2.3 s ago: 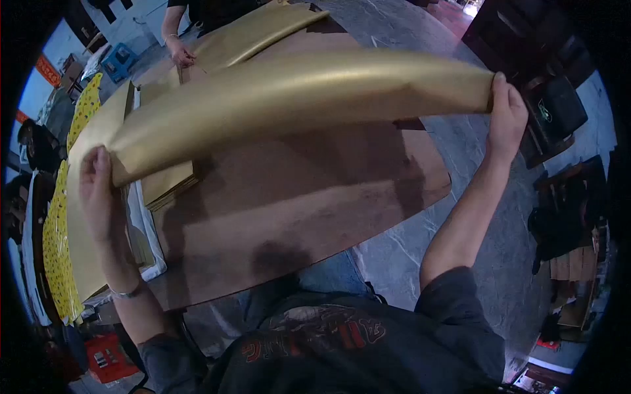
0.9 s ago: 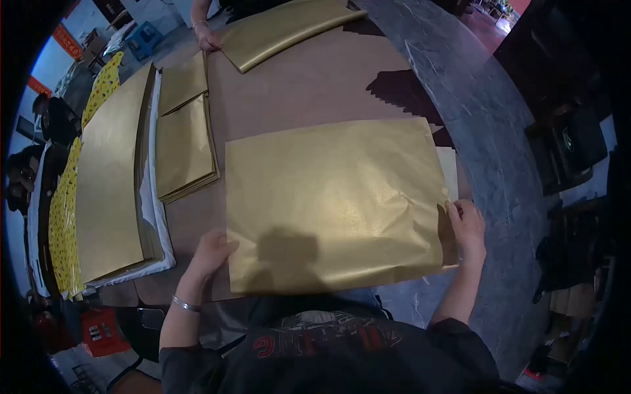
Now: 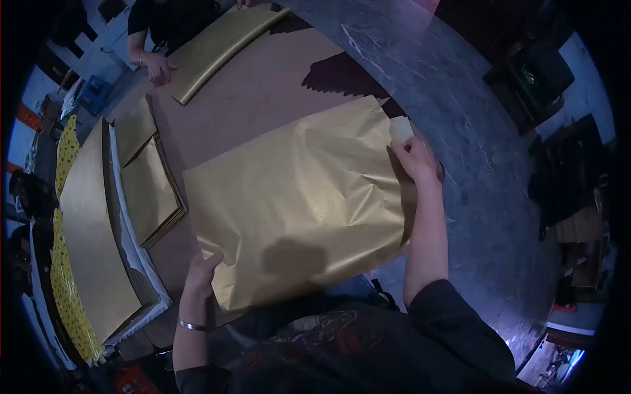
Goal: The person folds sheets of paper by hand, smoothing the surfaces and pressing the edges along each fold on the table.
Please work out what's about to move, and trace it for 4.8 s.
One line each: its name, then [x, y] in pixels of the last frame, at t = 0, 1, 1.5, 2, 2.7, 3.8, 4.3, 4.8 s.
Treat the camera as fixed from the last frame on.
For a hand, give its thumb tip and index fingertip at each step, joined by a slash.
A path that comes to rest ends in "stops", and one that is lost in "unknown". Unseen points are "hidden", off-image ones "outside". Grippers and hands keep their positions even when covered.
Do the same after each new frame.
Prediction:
large gold paper sheets: [301, 202] [311, 215] [306, 205] [291, 203] [295, 201] [324, 202] stops
left hand: [221, 253]/[224, 242] [239, 264]/[221, 245] [226, 257]/[212, 243] [202, 207]/[194, 200] [262, 134]/[252, 103] [304, 143]/[297, 140] [310, 146]/[306, 140] [310, 145]/[306, 138]
right hand: [394, 144]/[405, 151] [430, 190]/[436, 192] [425, 156]/[430, 157] [407, 151]/[413, 152] [387, 146]/[392, 145] [401, 147]/[410, 148] [398, 137]/[408, 138] [395, 133]/[401, 135]

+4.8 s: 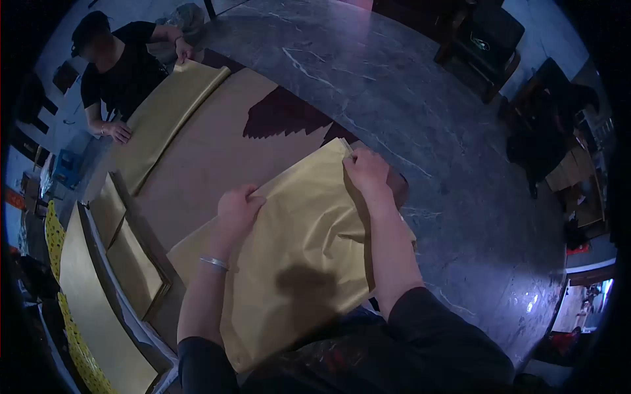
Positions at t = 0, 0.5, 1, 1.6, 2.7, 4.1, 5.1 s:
large gold paper sheets: [291, 251] [290, 253] [291, 252] [293, 251] [263, 229] [259, 225] [240, 242]
left hand: [262, 200]/[256, 192] [263, 199]/[258, 191] [259, 197]/[254, 190] [261, 198]/[251, 190] [206, 197]/[196, 199] [271, 306]/[256, 290] [255, 294]/[255, 288]
right hand: [345, 159]/[353, 158] [345, 152]/[352, 149] [346, 150]/[351, 150] [351, 151]/[352, 149] [310, 134]/[320, 135] [287, 267]/[284, 243] [327, 243]/[319, 239]

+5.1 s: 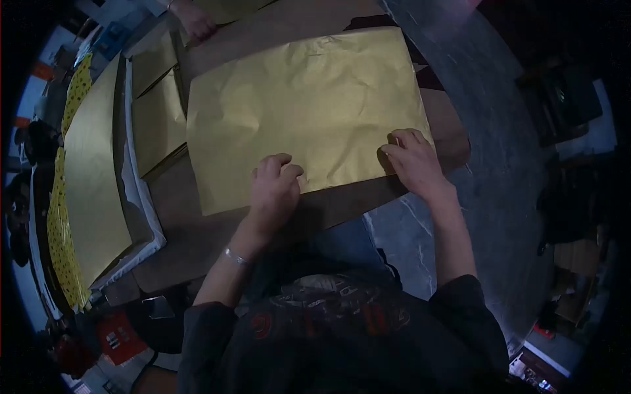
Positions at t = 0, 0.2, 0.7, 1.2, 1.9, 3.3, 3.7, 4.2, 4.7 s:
large gold paper sheets: [308, 116] [294, 117] [295, 115] [324, 110] [344, 113] [314, 111] [300, 110] [305, 111] [331, 94]
left hand: [294, 179]/[299, 172] [291, 177]/[296, 168] [266, 194]/[259, 167] [267, 193]/[260, 168] [263, 193]/[258, 167] [269, 181]/[273, 159] [265, 107]/[253, 85] [299, 101]/[290, 76] [361, 37]/[348, 23]
right hand: [393, 157]/[387, 150] [357, 167]/[350, 155] [313, 176]/[305, 155] [339, 131]/[345, 100] [432, 159]/[427, 148] [325, 143]/[323, 117] [324, 144]/[322, 118] unknown

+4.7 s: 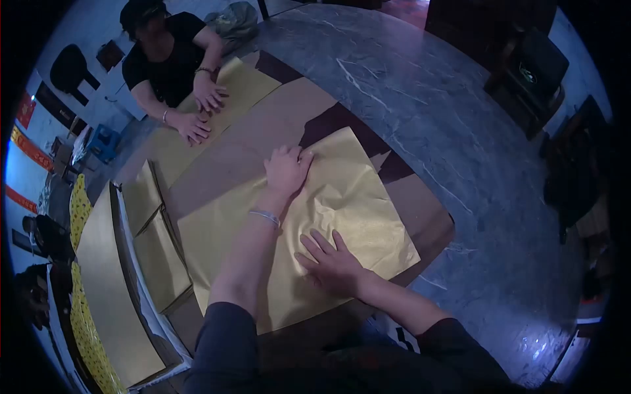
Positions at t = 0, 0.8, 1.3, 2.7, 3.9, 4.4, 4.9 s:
large gold paper sheets: [301, 229] [316, 220] [298, 230] [281, 242] [297, 232] [296, 228] [292, 234]
left hand: [315, 153]/[299, 138] [372, 108]/[354, 97] [258, 205]/[242, 185] [237, 229]/[221, 211] stops
right hand: [310, 277]/[300, 252] [309, 276]/[302, 254] [309, 278]/[300, 255] [342, 144]/[357, 122] [343, 136]/[339, 131] [336, 135]/[335, 129] [266, 204]/[258, 184]

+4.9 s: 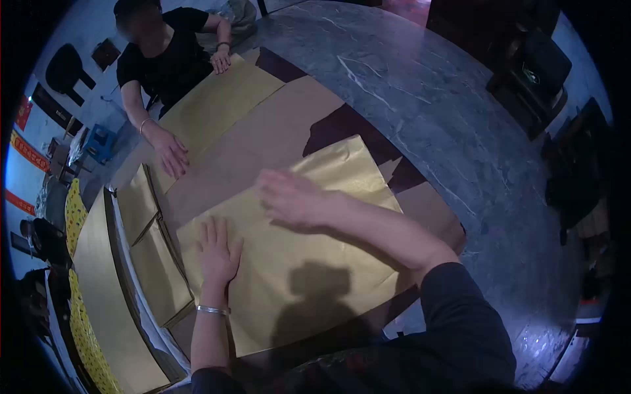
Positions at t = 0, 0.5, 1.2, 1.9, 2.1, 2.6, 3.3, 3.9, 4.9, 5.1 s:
large gold paper sheets: [299, 246] [304, 248] [294, 250] [283, 256] [281, 257] [277, 256] [263, 282] [253, 306] [256, 304] [274, 306]
left hand: [239, 242]/[222, 219] [235, 241]/[222, 221] [235, 238]/[221, 219] [239, 216]/[221, 199] [206, 223]/[192, 210] [190, 219]/[185, 211] [231, 324]/[226, 313] [215, 341]/[214, 339] [227, 365]/[223, 364] [271, 380]/[268, 379]
right hand: [272, 216]/[262, 194] [366, 142]/[373, 123] [318, 186]/[320, 159] [285, 195]/[285, 170] [319, 174]/[320, 151] [336, 144]/[334, 134] [307, 230]/[300, 220] [281, 337]/[272, 327] [324, 321]/[313, 321] [350, 315]/[337, 315]

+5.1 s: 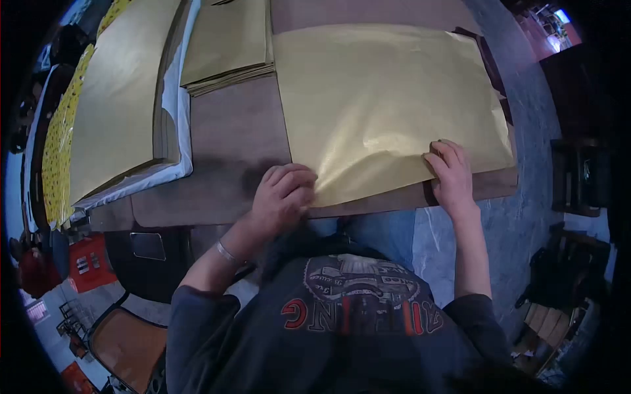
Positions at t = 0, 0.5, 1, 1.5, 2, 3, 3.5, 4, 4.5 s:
large gold paper sheets: [389, 103] [408, 87] [487, 37] [407, 79] [390, 79] [400, 84] [399, 81] [402, 78] [408, 76]
left hand: [305, 202]/[309, 195] [314, 142]/[317, 133] unknown
right hand: [435, 167]/[431, 156] [499, 158]/[497, 145] unknown

